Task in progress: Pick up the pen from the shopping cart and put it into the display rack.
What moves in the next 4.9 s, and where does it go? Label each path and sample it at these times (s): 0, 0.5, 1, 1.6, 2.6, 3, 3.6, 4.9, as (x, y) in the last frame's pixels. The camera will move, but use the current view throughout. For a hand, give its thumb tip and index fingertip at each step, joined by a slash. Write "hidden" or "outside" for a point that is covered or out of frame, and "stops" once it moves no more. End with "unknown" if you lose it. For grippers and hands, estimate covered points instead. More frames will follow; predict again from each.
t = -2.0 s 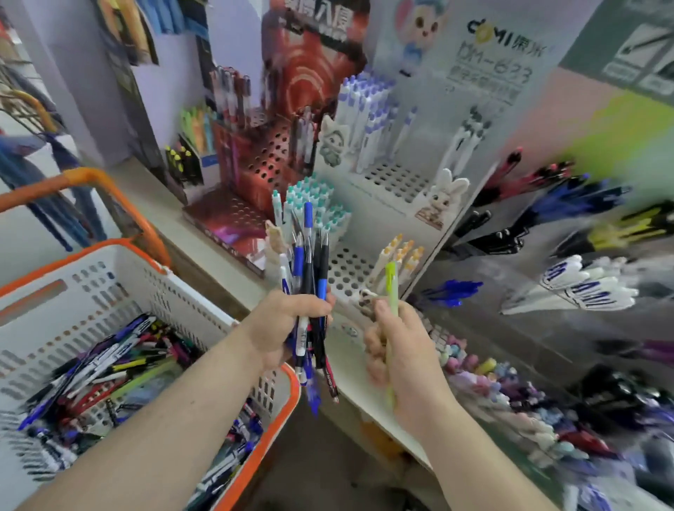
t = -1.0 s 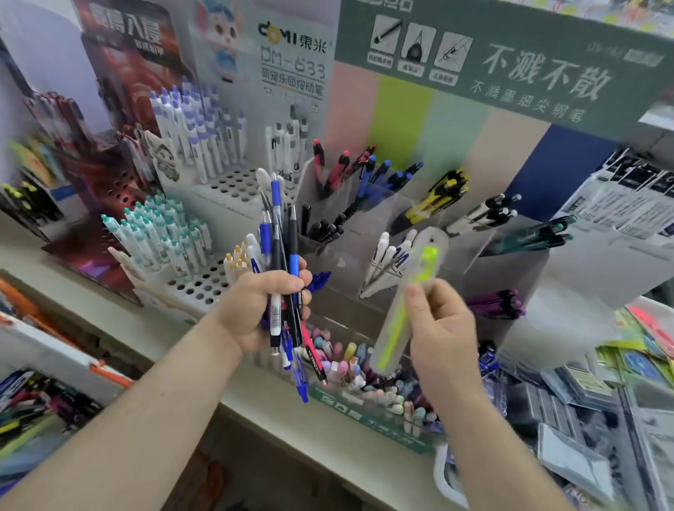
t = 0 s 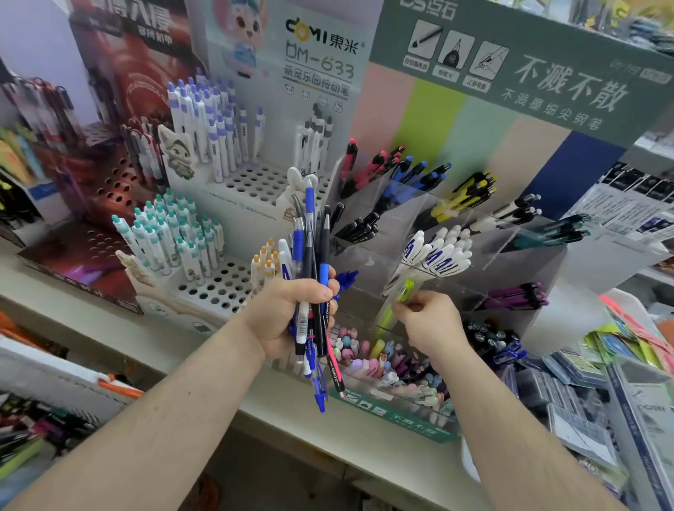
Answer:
bunch of assorted pens: (311, 293) (317, 293) (316, 271) outside outside outside outside outside
black pen: hidden hidden hidden hidden hidden hidden outside (154, 352)
blue and black pen: (324, 272) (329, 274) (336, 260) outside hidden hidden hidden hidden
left hand: (334, 304)/(339, 275) (337, 302)/(345, 277) (342, 294)/(346, 280) (6, 398)/outside outside outside outside outside/(36, 350)
right hand: (393, 300)/(394, 305) (406, 301)/(407, 299) (381, 274)/(363, 283) (54, 415)/(7, 466) outside outside outside (138, 360)/(119, 349)

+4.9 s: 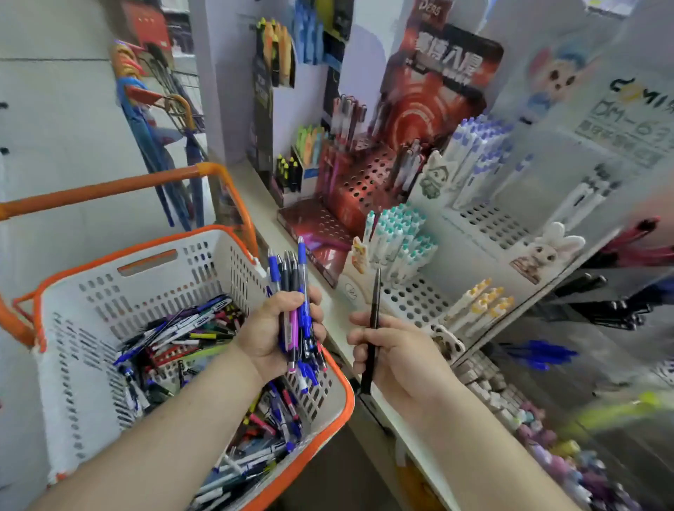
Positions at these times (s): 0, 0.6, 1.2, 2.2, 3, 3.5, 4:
bunch of assorted pens: (294, 314) (507, 328) (585, 343) (534, 322) (530, 321) (509, 317) (466, 302)
black pen: (372, 332) (619, 365) outside (596, 303) hidden hidden hidden
translucent blue pen: (304, 290) (523, 308) (603, 322) (559, 310) (586, 340) (588, 350) (614, 349)
magenta and black pen: (294, 325) (509, 343) (582, 358) (534, 346) (544, 351) (525, 333) (482, 318)
left hand: (309, 303)/(318, 294) (540, 322)/(528, 311) (626, 342)/(603, 329) (569, 333)/(565, 326) (577, 337)/(580, 315) (546, 315)/(545, 308) (495, 297)/(497, 301)
right hand: (360, 332)/(348, 316) (633, 400)/(659, 418) outside (633, 285)/(608, 288) (585, 389)/(598, 383) (635, 398)/(634, 390) (633, 358)/(642, 348)

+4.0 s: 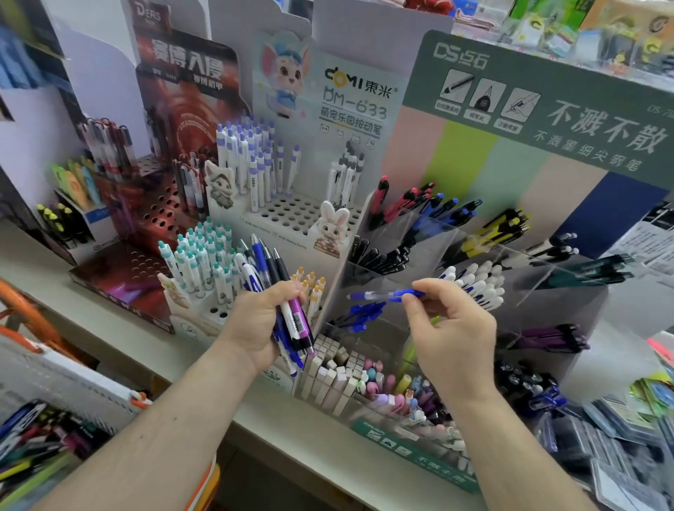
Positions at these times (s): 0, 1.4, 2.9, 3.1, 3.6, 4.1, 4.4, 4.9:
bunch of assorted pens: (277, 301) (292, 316) (396, 319) (418, 322) (437, 324) (444, 356) (438, 368) (407, 360)
translucent blue pen: (392, 295) (356, 299) hidden hidden hidden hidden hidden hidden
magenta and black pen: (296, 311) (313, 329) (489, 318) (576, 326) (560, 335) (543, 341) hidden hidden
black pen: hidden hidden hidden hidden hidden (461, 367) (452, 380) (447, 363)
white and black pen: hidden hidden hidden hidden hidden (449, 380) (436, 398) (411, 386)
left hand: (302, 287)/(302, 290) (325, 302)/(319, 295) (425, 309)/(420, 302) (446, 319)/(445, 309) (466, 324)/(460, 318) (486, 367)/(477, 347) (479, 383)/(493, 374) (448, 366)/(451, 350)
right hand: (406, 297)/(406, 287) (359, 293)/(358, 290) (529, 321)/(542, 311) (641, 328)/(660, 320) (594, 319)/(604, 308) (567, 314)/(564, 306) (460, 334)/(463, 339) (473, 321)/(465, 334)

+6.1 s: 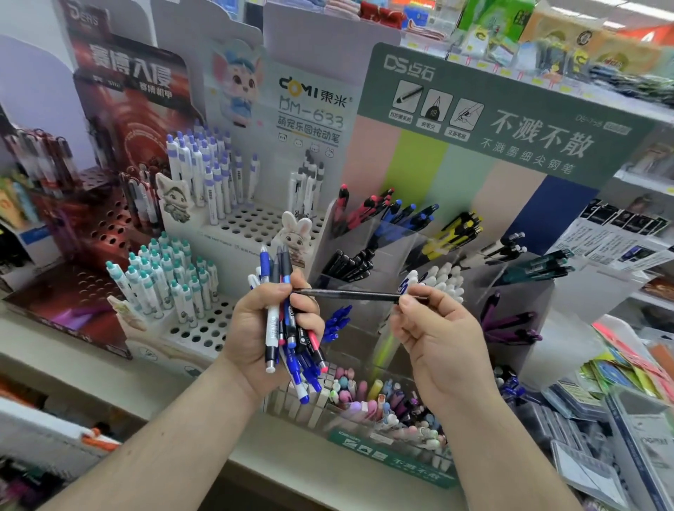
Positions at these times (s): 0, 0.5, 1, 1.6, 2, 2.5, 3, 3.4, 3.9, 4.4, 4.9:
bunch of assorted pens: (284, 321) (270, 318) (269, 330) (302, 349) (286, 335) (292, 330) (307, 300) (306, 287) (312, 297) (317, 303) (324, 317)
black pen: (360, 295) (367, 239) (340, 259) hidden hidden hidden hidden hidden hidden hidden hidden
blue and black pen: hidden hidden (277, 305) (319, 342) (368, 318) (352, 324) (368, 279) (487, 199) (414, 208) (403, 218) hidden
white and black pen: (273, 321) (266, 318) (267, 332) (302, 365) (294, 340) (289, 334) (293, 301) (301, 287) (307, 297) (314, 305) (324, 322)
left hand: (299, 292)/(303, 275) (284, 297)/(289, 276) (293, 316)/(299, 284) (337, 352)/(344, 338) (314, 311)/(309, 301) (315, 313)/(318, 296) (330, 263)/(334, 258) (323, 266)/(322, 252) (328, 272)/(326, 261) (338, 280)/(335, 269) (347, 294)/(345, 284)
right hand: (402, 300)/(404, 289) (400, 221)/(409, 211) (351, 244)/(349, 250) (320, 296)/(309, 312) (362, 280)/(354, 277) (339, 326)/(321, 297) (391, 268)/(395, 274) (541, 192)/(574, 191) (433, 187)/(435, 176) (419, 193)/(413, 196) (414, 213)/(426, 197)

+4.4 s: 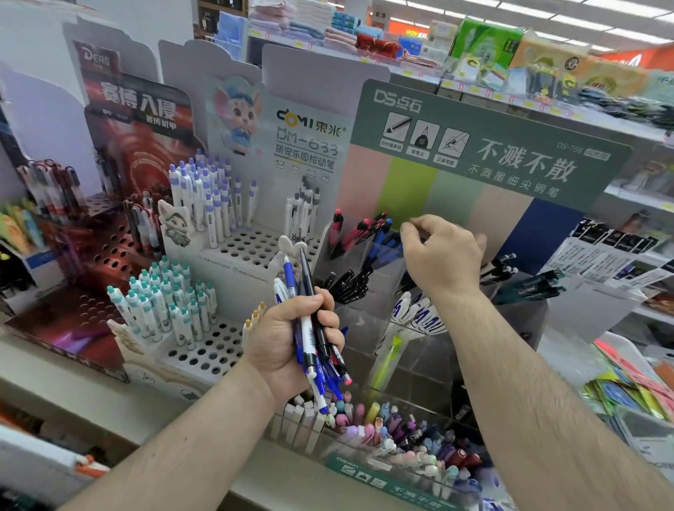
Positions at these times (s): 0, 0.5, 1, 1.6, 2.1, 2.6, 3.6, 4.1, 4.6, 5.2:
bunch of assorted pens: (310, 327) (317, 340) (317, 364) (284, 351) (266, 344) (265, 347) (245, 359) (273, 381) (264, 367) (275, 358)
black pen: hidden hidden (343, 354) (340, 340) (349, 320) (381, 258) (321, 273) hidden hidden hidden
pink-red and black pen: hidden hidden hidden hidden hidden hidden (259, 352) (298, 342) (318, 325) (353, 340)
white and black pen: (306, 329) (317, 345) (330, 386) (290, 354) (259, 341) (267, 349) (251, 364) (281, 388) (271, 375) (277, 369)
left hand: (329, 304)/(328, 292) (339, 317)/(337, 307) (364, 356)/(362, 349) (312, 313)/(312, 309) (278, 319)/(281, 295) (290, 321)/(284, 306) (271, 335)/(268, 320) (305, 361)/(313, 357) (288, 321)/(290, 327) (301, 333)/(299, 324)
right hand: (409, 217)/(405, 218) (405, 236)/(417, 220) (347, 312)/(339, 329) (335, 343)/(324, 331) (382, 330)/(383, 315) (432, 231)/(451, 224) (334, 268)/(327, 258) (298, 323)/(287, 339) (315, 335)/(305, 329) (333, 343)/(339, 338)

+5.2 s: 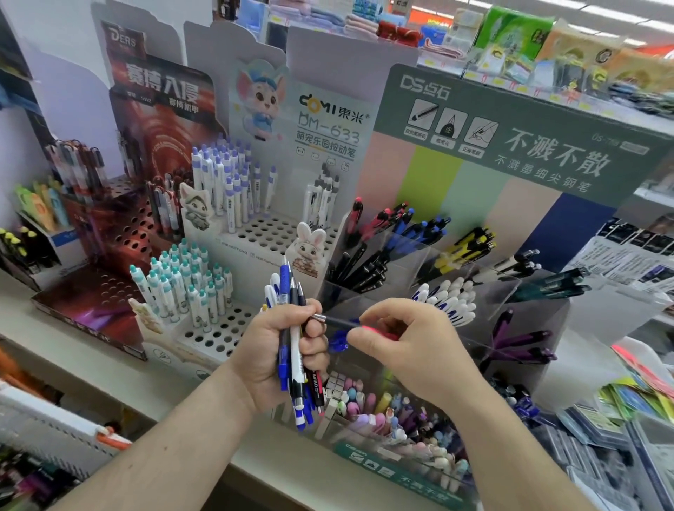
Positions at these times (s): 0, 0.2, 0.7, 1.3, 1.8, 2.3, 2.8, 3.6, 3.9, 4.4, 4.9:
bunch of assorted pens: (295, 342) (291, 324) (302, 297) (299, 301) (305, 314) (299, 326) (290, 317) (391, 318) (392, 315) (383, 322) (385, 365)
pink-red and black pen: (371, 330) (369, 298) (431, 171) (374, 217) (373, 232) hidden hidden hidden hidden hidden hidden
white and black pen: (296, 353) (292, 334) (309, 305) (308, 311) (316, 324) (311, 327) (368, 312) (572, 260) (539, 243) (492, 263) hidden
left hand: (322, 318)/(318, 310) (314, 298)/(310, 290) (324, 268)/(322, 268) (323, 274)/(319, 273) (335, 287)/(328, 285) (326, 299)/(323, 304) (316, 285)/(316, 289) (424, 304)/(427, 300) (427, 302)/(430, 297) (417, 311)/(419, 302) (428, 362)/(431, 368)
right hand: (351, 331)/(357, 326) (399, 286)/(402, 286) (483, 159)/(479, 153) (390, 183)/(384, 186) (386, 201)/(386, 189) (301, 345)/(329, 342) (386, 322)/(384, 313) (622, 257)/(642, 243) (575, 229)/(587, 214) (513, 241)/(509, 239) (400, 319)/(398, 333)

